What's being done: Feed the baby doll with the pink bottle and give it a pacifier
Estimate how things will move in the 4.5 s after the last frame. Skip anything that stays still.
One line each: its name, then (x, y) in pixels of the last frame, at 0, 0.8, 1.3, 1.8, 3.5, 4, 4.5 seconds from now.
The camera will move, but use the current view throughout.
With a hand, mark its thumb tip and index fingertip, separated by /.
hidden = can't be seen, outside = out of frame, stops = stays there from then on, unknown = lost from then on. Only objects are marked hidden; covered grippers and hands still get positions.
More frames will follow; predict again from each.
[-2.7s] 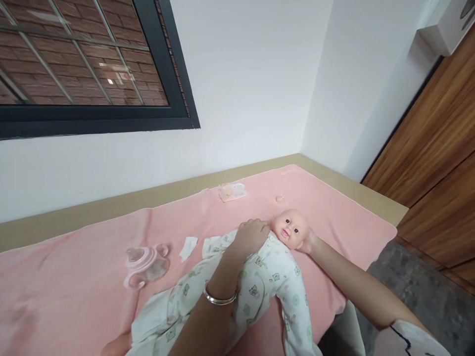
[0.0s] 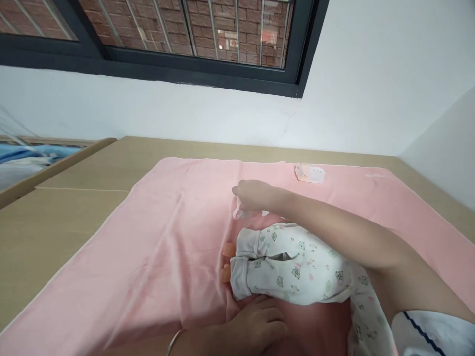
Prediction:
pink baby bottle with handles: (240, 208) (345, 182) (359, 193) (346, 196) stops
left hand: (280, 350)/(285, 346) outside/(308, 350) outside outside unknown
right hand: (245, 205)/(241, 200) (351, 186)/(355, 177) (380, 196)/(372, 187) (366, 196)/(360, 185) unknown

